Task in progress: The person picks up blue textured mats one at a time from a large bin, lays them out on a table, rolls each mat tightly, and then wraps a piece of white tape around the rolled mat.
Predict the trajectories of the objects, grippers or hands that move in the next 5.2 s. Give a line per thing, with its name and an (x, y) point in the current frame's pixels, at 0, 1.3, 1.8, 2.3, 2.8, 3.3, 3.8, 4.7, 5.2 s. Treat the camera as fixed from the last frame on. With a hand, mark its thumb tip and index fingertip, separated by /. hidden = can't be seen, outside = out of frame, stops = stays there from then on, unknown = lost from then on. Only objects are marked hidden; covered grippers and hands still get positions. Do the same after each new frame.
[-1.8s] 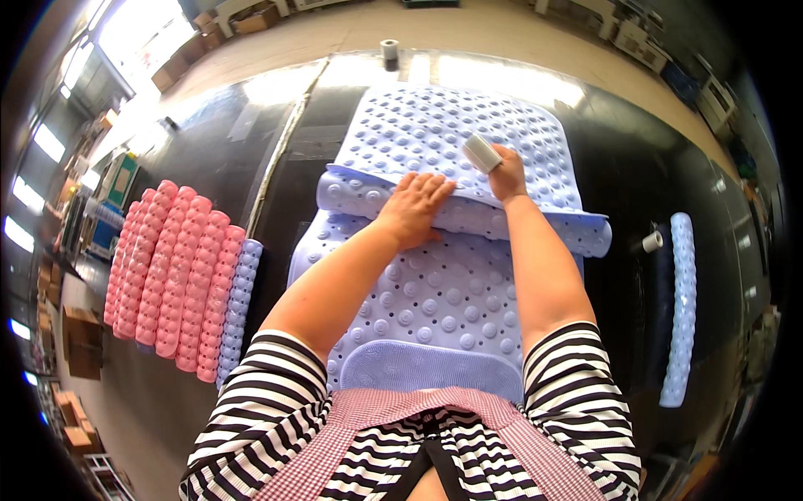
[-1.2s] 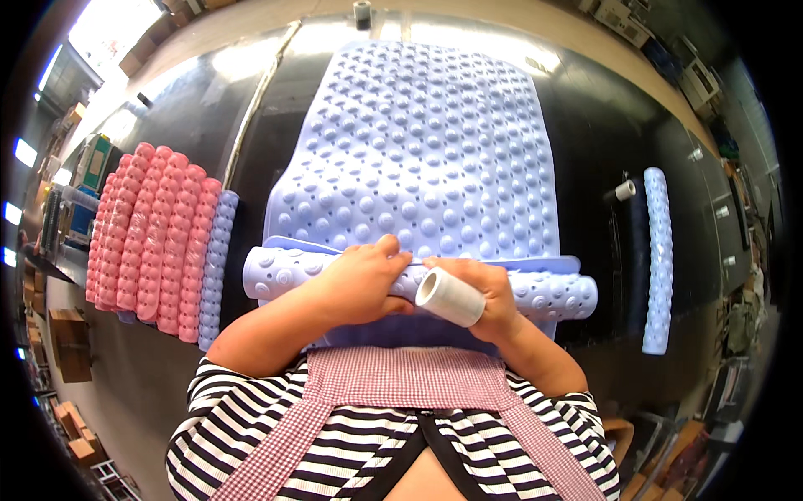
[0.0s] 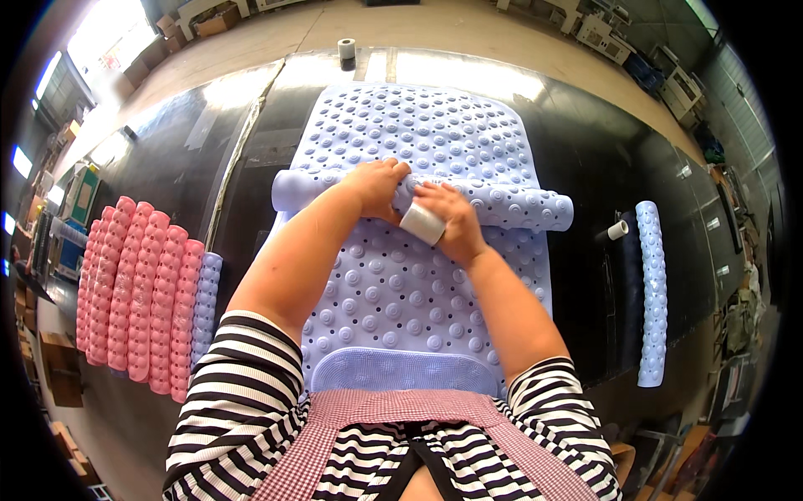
rolled blue textured mat: (423, 200) (634, 350) (646, 292) (642, 298) stops
white tape roll: (423, 224) hidden (579, 344) stops
blue textured bath mat: (414, 244) (414, 244) (414, 244) (414, 244) (431, 327) (407, 341) (408, 129) (314, 296) (270, 8)
blue textured bath mat: hidden hidden hidden hidden hidden hidden (433, 332) (490, 248) (410, 285)
left hand: (398, 225)/(408, 172) (555, 427)/(581, 396) (412, 376)/(424, 360) (268, 375)/(245, 356) (272, 371)/(260, 355) (258, 367)/(241, 348) (486, 354)/(471, 299) (270, 343)/(294, 315) unknown
right hand: (423, 215)/(417, 198) (628, 360)/(620, 341) (629, 320)/(655, 300) (605, 332)/(620, 315) (520, 373)/(547, 354) (565, 336)/(560, 334) unknown

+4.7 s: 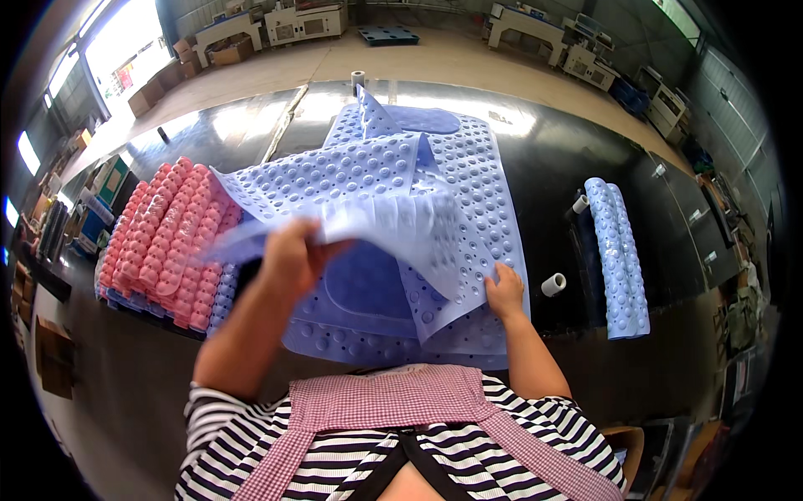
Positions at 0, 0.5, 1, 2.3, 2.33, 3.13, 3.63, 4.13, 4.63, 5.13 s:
blue textured bath mat: (345, 194) (327, 38) (362, 240) (394, 206) (398, 199) (409, 210) (406, 226) (407, 236) (405, 226) (402, 240)
blue textured bath mat: (467, 207) (404, 347) stops
left hand: (312, 218)/(329, 210) outside (331, 326)/(330, 323) (281, 156)/(276, 137) (293, 135)/(288, 113) (288, 276)/(281, 265) (278, 298)/(273, 290) (303, 320)/(308, 304) (382, 291)/(387, 269) (376, 335)/(381, 316)
right hand: (486, 278)/(500, 262) (284, 290)/(278, 271) (498, 243)/(472, 241) (492, 133)/(486, 124) (504, 119)/(496, 110) (517, 308)/(526, 287) (523, 326)/(532, 305) (546, 322)/(542, 297) (472, 291)/(470, 266) (445, 339)/(441, 322)

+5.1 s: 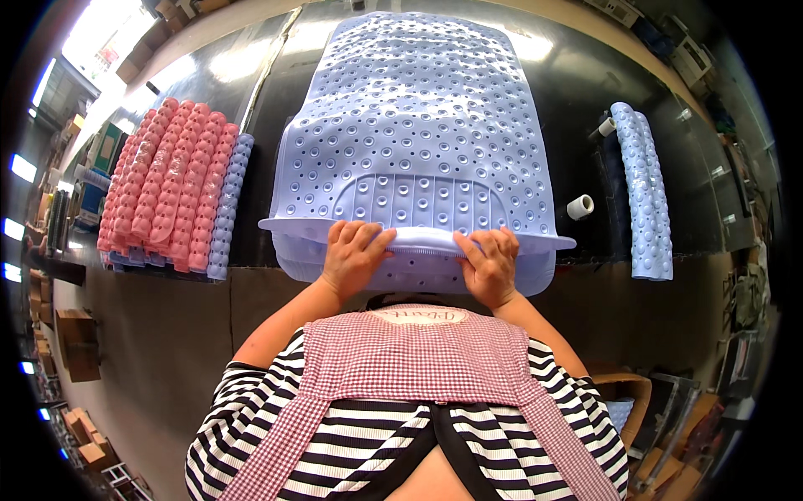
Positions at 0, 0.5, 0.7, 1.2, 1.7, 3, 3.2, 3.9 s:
blue textured bath mat: (414, 144) (415, 148) (412, 147) (413, 143) (414, 140) (418, 135) (422, 134) (411, 123)
left hand: (388, 254)/(392, 232) (394, 259)/(387, 244) (397, 238)/(386, 228) (386, 234)/(365, 227) (363, 221)/(331, 222) (384, 215)/(374, 202) (386, 189)/(375, 181) (406, 176)/(396, 151)
right hand: (464, 259)/(460, 239) (462, 265)/(465, 244) (463, 247)/(482, 240) (462, 232)/(485, 230) (466, 232)/(508, 228) (469, 231)/(492, 212) (473, 212)/(492, 194) (476, 186)/(492, 170)

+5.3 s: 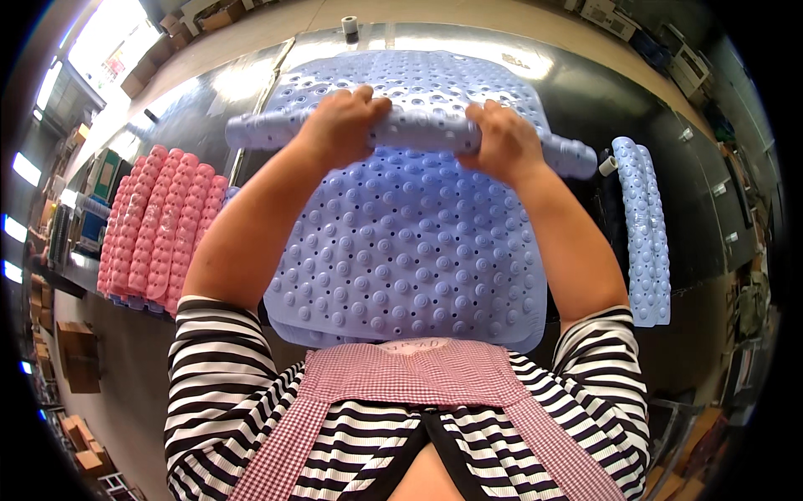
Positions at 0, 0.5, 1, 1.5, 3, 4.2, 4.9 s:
blue textured bath mat: (420, 123) (400, 250) (406, 225) (416, 189) (394, 236) (409, 289) (423, 272)
left hand: (368, 146)/(383, 117) (387, 313)/(396, 273) (406, 231)/(404, 213) (405, 223)/(401, 175) (428, 272)/(417, 231) (383, 318)/(395, 274) (398, 304)/(415, 255)
right hand: (466, 158)/(472, 129) (463, 310)/(470, 280) (443, 256)/(461, 222) (442, 221)/(458, 183) (450, 266)/(448, 226) (446, 302)/(437, 274) (583, 237)/(586, 224)

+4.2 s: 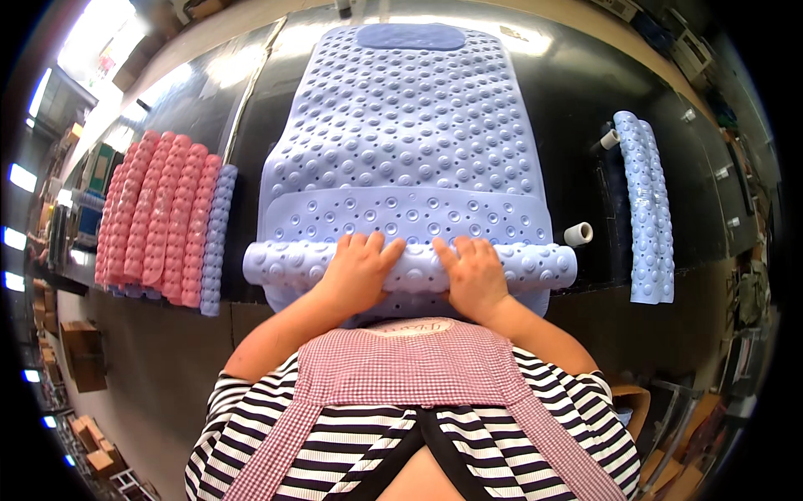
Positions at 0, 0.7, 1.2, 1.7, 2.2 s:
white tape roll: (578, 234) (578, 234) (570, 191) (426, 227) (424, 293)
blue textured bath mat: (412, 259) (425, 242) (415, 239) (406, 246) (404, 254)
left hand: (385, 291)/(396, 244) (400, 276)/(417, 223) (402, 275)/(415, 221) (418, 255)/(406, 193) (420, 203)/(413, 199)
right hand: (450, 273)/(440, 243) (587, 208)/(590, 196) (566, 187)/(564, 185) (420, 220)/(422, 222) (408, 285)/(436, 200)

